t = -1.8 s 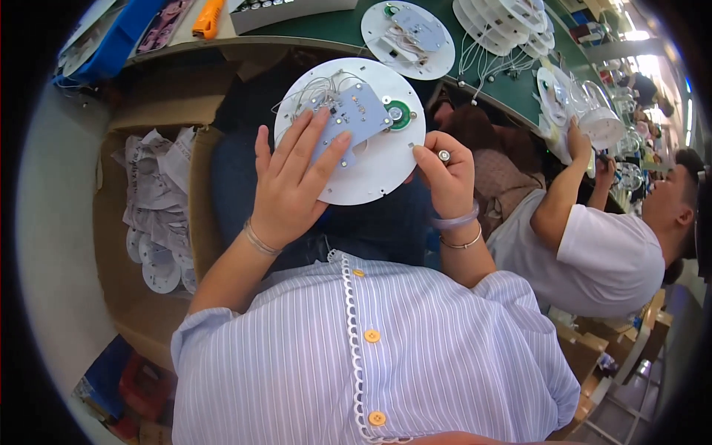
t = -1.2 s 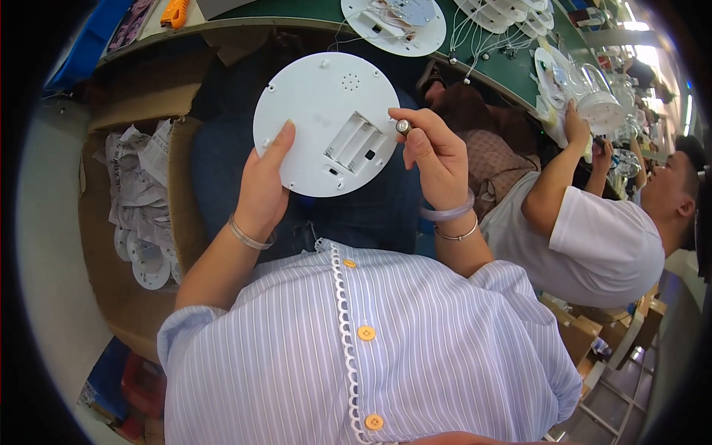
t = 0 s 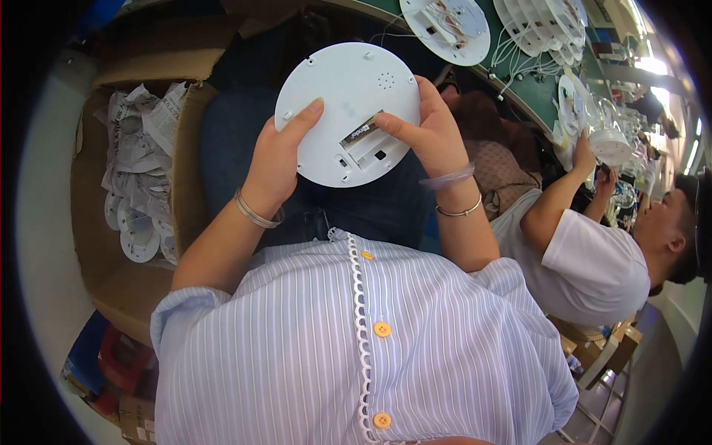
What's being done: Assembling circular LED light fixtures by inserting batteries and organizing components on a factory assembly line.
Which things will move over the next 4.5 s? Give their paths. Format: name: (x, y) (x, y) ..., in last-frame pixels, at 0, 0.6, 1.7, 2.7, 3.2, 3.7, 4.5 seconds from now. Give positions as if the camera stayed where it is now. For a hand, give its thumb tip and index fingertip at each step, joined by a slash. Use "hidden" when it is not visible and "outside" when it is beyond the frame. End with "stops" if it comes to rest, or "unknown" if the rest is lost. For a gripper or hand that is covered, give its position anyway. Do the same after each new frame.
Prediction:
white round light base with circuit board: (347, 115) (290, 73) (267, 54) (271, 59) (266, 66) (269, 36) (239, 48)
gold and blue AA battery: (360, 131) hidden (284, 52) (290, 54) (286, 59) (295, 34) (256, 40)
gold and blue AA battery: hidden hidden (317, 8) (306, 53) (300, 56) (312, 32) (271, 37)
left hand: (317, 103)/(328, 95) (251, 70)/(266, 59) (223, 62)/(244, 51) (232, 81)/(252, 65) (232, 88)/(248, 71) (229, 64)/(240, 43) (201, 71)/(218, 53)

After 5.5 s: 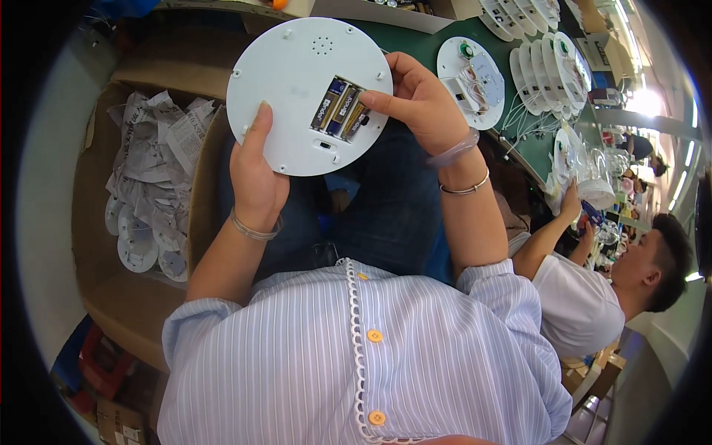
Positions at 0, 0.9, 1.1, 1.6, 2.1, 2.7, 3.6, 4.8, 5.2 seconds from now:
white round light base with circuit board: (309, 97) (320, 95) (250, 97) (102, 167) (127, 337) (153, 381) (449, 147) (458, 72) (468, 77)
left hand: (263, 105)/(274, 86) (243, 94)/(283, 73) (190, 112)/(248, 73) (104, 180)/(147, 98) (91, 343)/(65, 268) (76, 344)/(68, 323) (417, 199)/(428, 145) (432, 88)/(432, 103) (439, 73)/(445, 102)
right hand: (364, 97)/(364, 68) (326, 189)/(316, 131) (325, 208)/(314, 207) (368, 210)/(350, 199) (375, 233)/(357, 222) (388, 271)/(372, 254) (429, 213)/(433, 158) (500, 66)/(489, 70) (504, 79)/(497, 80)

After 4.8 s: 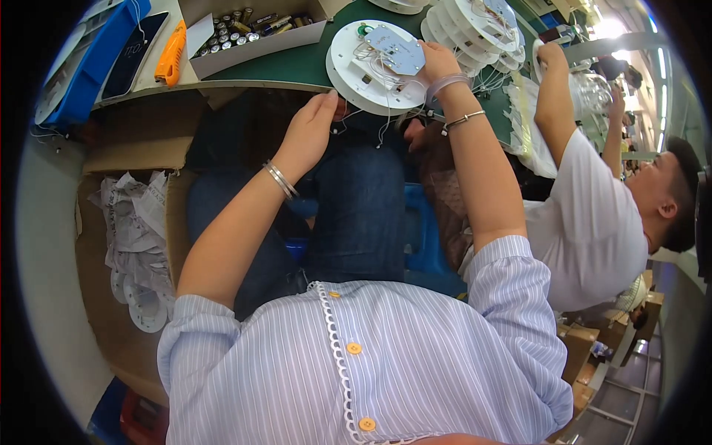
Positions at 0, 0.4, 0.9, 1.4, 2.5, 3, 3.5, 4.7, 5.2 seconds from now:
white round light base with circuit board: (380, 63) (380, 64) (380, 60) (382, 42) stops
white round light base with circuit board: hidden hidden hidden hidden hidden hidden hidden (135, 314) (186, 189)
left hand: (333, 92)/(347, 106) (334, 74)/(357, 99) (347, 91)/(360, 99) (360, 90)/(364, 101) (295, 116)/(308, 114) (147, 294)/(147, 292) (203, 296)/(207, 300) (127, 326)/(128, 322) (149, 217)/(166, 193)
right hand: (416, 40)/(411, 49) (421, 51)/(418, 56) (425, 56)/(422, 59) (408, 106)/(395, 119) (336, 46)/(332, 37) (273, 19)/(274, 15) (300, 21)/(284, 11) (289, 23)/(286, 14) (291, 28)/(290, 19)

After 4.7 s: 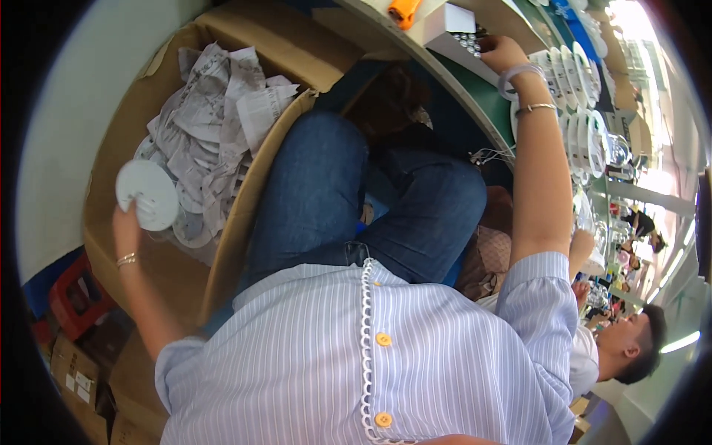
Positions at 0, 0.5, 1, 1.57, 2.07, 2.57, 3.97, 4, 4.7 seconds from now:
white round light base with circuit board: (147, 195) (341, 119) (385, 113) (421, 119) (424, 124) (399, 101) (380, 105) (381, 104) (410, 111)
gold and blue AA battery: hidden hidden (518, 49) (443, 133) (421, 136) (399, 112) (378, 116) (380, 115) (408, 121)
left hand: (131, 202)/(132, 198) (285, 115)/(310, 106) (337, 115)/(366, 110) (395, 129)/(408, 118) (395, 133)/(410, 127) (373, 113)/(387, 104) (353, 116)/(369, 108) (352, 116)/(369, 107) (382, 119)/(396, 114)
right hand: (479, 54)/(477, 44) (478, 60)/(478, 49) (516, 57)/(511, 49) (447, 146)/(451, 132) (442, 146)/(474, 109) (477, 62)/(506, 50) (470, 59)/(478, 48) (471, 60)/(479, 49) (474, 135)/(474, 118)

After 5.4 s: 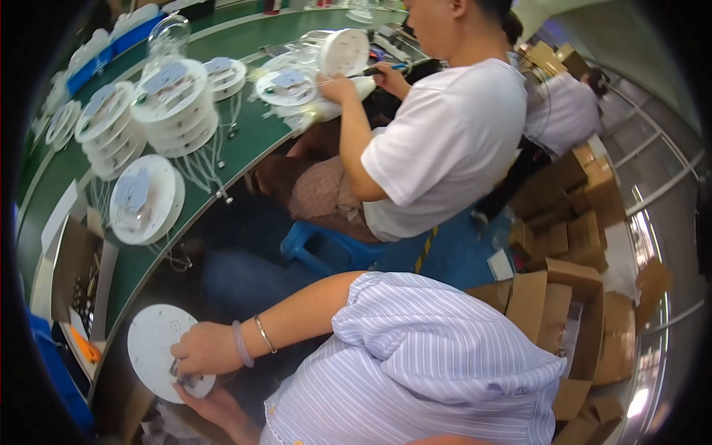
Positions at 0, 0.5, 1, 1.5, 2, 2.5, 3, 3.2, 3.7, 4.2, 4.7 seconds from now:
white round light base with circuit board: (169, 353) (185, 348) (187, 348) (198, 318) (190, 321) (188, 323) (184, 332) (158, 350) outside outside outside
gold and blue AA battery: hidden hidden (192, 360) (205, 327) (199, 325) (198, 328) (197, 336) (166, 364) hidden hidden hidden
gold and blue AA battery: (181, 373) (196, 364) (198, 367) (212, 335) (208, 332) (207, 335) (206, 344) (178, 372) hidden hidden hidden
gold and blue AA battery: hidden hidden (194, 332) (212, 310) (225, 326) (217, 343) (216, 350) (190, 379) hidden hidden hidden
left hand: (174, 387)/(175, 364) (184, 376)/(185, 364) (188, 374)/(187, 363) (192, 356)/(198, 332) (184, 360)/(196, 329) (185, 363)/(196, 332) (188, 374)/(191, 340) (169, 397)/(160, 367) unknown
right hand: (199, 375)/(195, 369) (208, 362)/(199, 354) (199, 347)/(195, 333) (225, 314)/(210, 309) (238, 318)/(221, 311) (222, 327)/(196, 271) (218, 340)/(193, 283) (235, 382)/(177, 323) (264, 412)/(261, 411) (265, 412)/(251, 415) (279, 404)/(250, 404)

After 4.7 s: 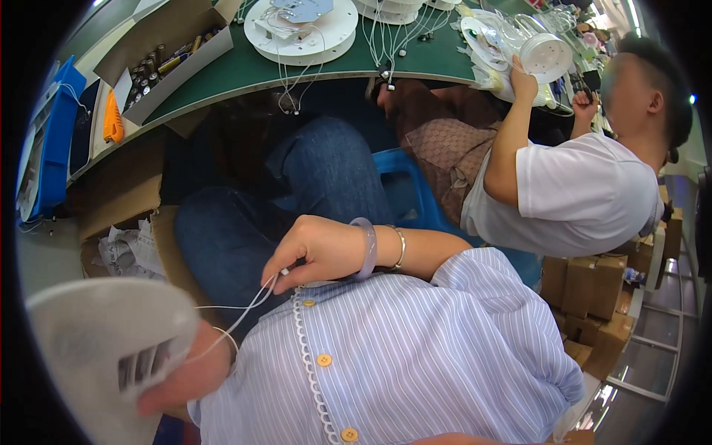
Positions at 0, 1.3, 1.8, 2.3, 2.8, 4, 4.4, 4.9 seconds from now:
white round light base with circuit board: (111, 356) (304, 13) (307, 7) outside stops
handful of AA batteries: hidden hidden hidden hidden (184, 52) (207, 1) (216, 11) (225, 39)
left hand: (139, 403)/(107, 360) (262, 36)/(274, 31) (279, 33)/(280, 37) (206, 140)/(211, 130) (178, 350)/(173, 355) (193, 341)/(187, 344) (201, 366)/(194, 367) (159, 319)/(150, 315)
right hand: (294, 304)/(261, 284) (370, 14)/(364, 15) (370, 14)/(373, 11) (190, 49)/(186, 34) (167, 59)/(164, 45) outside outside/(206, 5) (223, 12)/(210, 13)

